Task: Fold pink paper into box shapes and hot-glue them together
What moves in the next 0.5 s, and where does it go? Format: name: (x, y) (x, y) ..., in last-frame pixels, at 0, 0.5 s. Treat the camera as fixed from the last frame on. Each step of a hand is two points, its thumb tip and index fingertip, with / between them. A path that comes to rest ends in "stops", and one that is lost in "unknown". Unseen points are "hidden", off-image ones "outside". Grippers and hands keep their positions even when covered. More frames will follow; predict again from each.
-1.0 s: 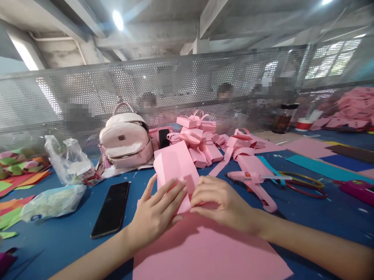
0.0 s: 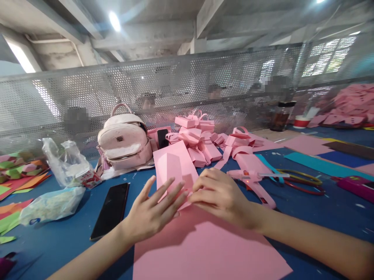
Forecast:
folded pink paper piece: (176, 180) (170, 197)
left hand: (178, 208)/(188, 193) (154, 171)/(166, 169)
right hand: (191, 199)/(190, 203) (192, 262)/(192, 245)

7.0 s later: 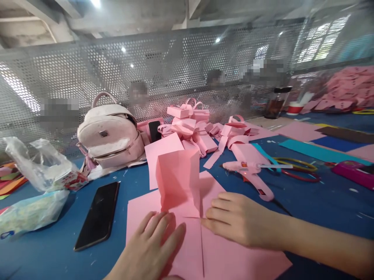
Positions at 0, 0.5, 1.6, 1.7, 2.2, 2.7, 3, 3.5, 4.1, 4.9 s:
folded pink paper piece: (180, 199) (181, 196) (180, 201) (183, 200) (193, 196) (181, 196) (183, 192) (179, 184) (182, 183) (185, 183)
left hand: outside/(182, 225) (182, 262)/(185, 223) (183, 254)/(198, 226) (182, 244)/(201, 223) (188, 270)/(201, 230) (182, 244)/(208, 228) (161, 229)/(194, 225) (166, 211)/(188, 200) (163, 214)/(188, 208) unknown
right hand: (212, 220)/(203, 223) (207, 219)/(197, 219) (212, 210)/(212, 215) (212, 209)/(209, 210) (216, 218)/(212, 207) (212, 219)/(204, 210) (204, 207)/(196, 204) (194, 189)/(190, 189) (194, 185)/(196, 190) (196, 176)/(198, 182)

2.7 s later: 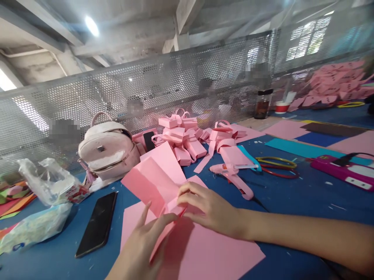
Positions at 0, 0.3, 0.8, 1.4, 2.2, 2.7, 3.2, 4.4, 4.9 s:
folded pink paper piece: (159, 198) (159, 194) (156, 187) (160, 186) (161, 186) (160, 186) (159, 186) (160, 190) (161, 189)
left hand: (158, 238)/(179, 222) (142, 226)/(166, 220) (147, 211)/(162, 200) (145, 214)/(163, 206) unknown
right hand: (182, 214)/(177, 208) (174, 204)/(169, 203) (166, 190)/(164, 191) (166, 186)/(170, 191) (168, 179)/(173, 184) (171, 175)/(175, 181) (169, 176)/(176, 182) unknown

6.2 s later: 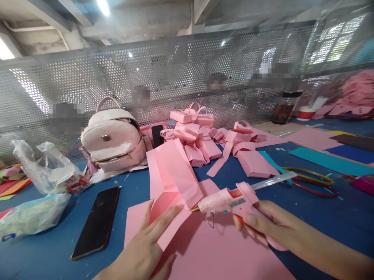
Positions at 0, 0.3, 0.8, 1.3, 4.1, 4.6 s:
pink hot glue gun: (240, 205) (240, 204) (240, 203) (242, 201) (260, 209) (257, 183)
left hand: (169, 250)/(185, 233) (168, 247)/(184, 230) (171, 249)/(185, 234) (170, 251)/(186, 236) (170, 251)/(169, 252) (172, 252)/(184, 237)
right hand: (240, 210)/(238, 225) (237, 207)/(244, 233) (240, 203)/(246, 231) (239, 202)/(251, 232) (266, 234)/(257, 224) (247, 191)/(245, 203)

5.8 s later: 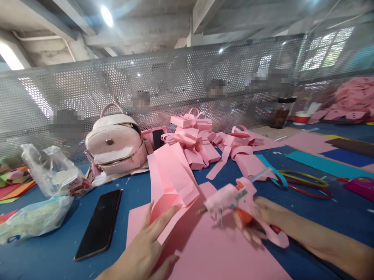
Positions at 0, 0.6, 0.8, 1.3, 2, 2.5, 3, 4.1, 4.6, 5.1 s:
folded pink paper piece: (175, 196) (174, 196) (174, 196) (175, 196) (177, 211) (176, 208) (173, 209) (174, 207) stops
pink hot glue gun: (238, 201) (243, 183) (242, 179) (244, 188) stops
left hand: (172, 249)/(185, 230) (166, 245)/(185, 230) (167, 245)/(186, 231) (167, 245)/(186, 232) (153, 245)/(181, 239) (150, 216)/(166, 214) (165, 248)/(163, 208) (171, 257)/(169, 215) stops
right hand: (242, 202)/(243, 227) (241, 182)/(236, 205) (234, 183)/(238, 194) (259, 204)/(255, 197) (195, 217)/(195, 224) (187, 221)/(187, 229) (178, 210)/(176, 214) (176, 211)/(178, 213) stops

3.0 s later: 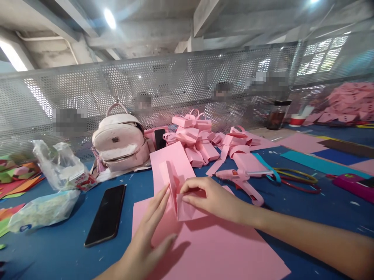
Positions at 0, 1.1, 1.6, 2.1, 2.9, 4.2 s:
left hand: (170, 229)/(169, 195) (176, 237)/(175, 200) (176, 238)/(175, 200) (177, 240)/(175, 202) (172, 224)/(177, 205) (171, 225)/(181, 206)
right hand: (183, 197)/(181, 200) (181, 198)/(182, 200) (179, 196)/(185, 201) (180, 197)/(184, 202) (179, 199)/(184, 204) (178, 204)/(179, 207)

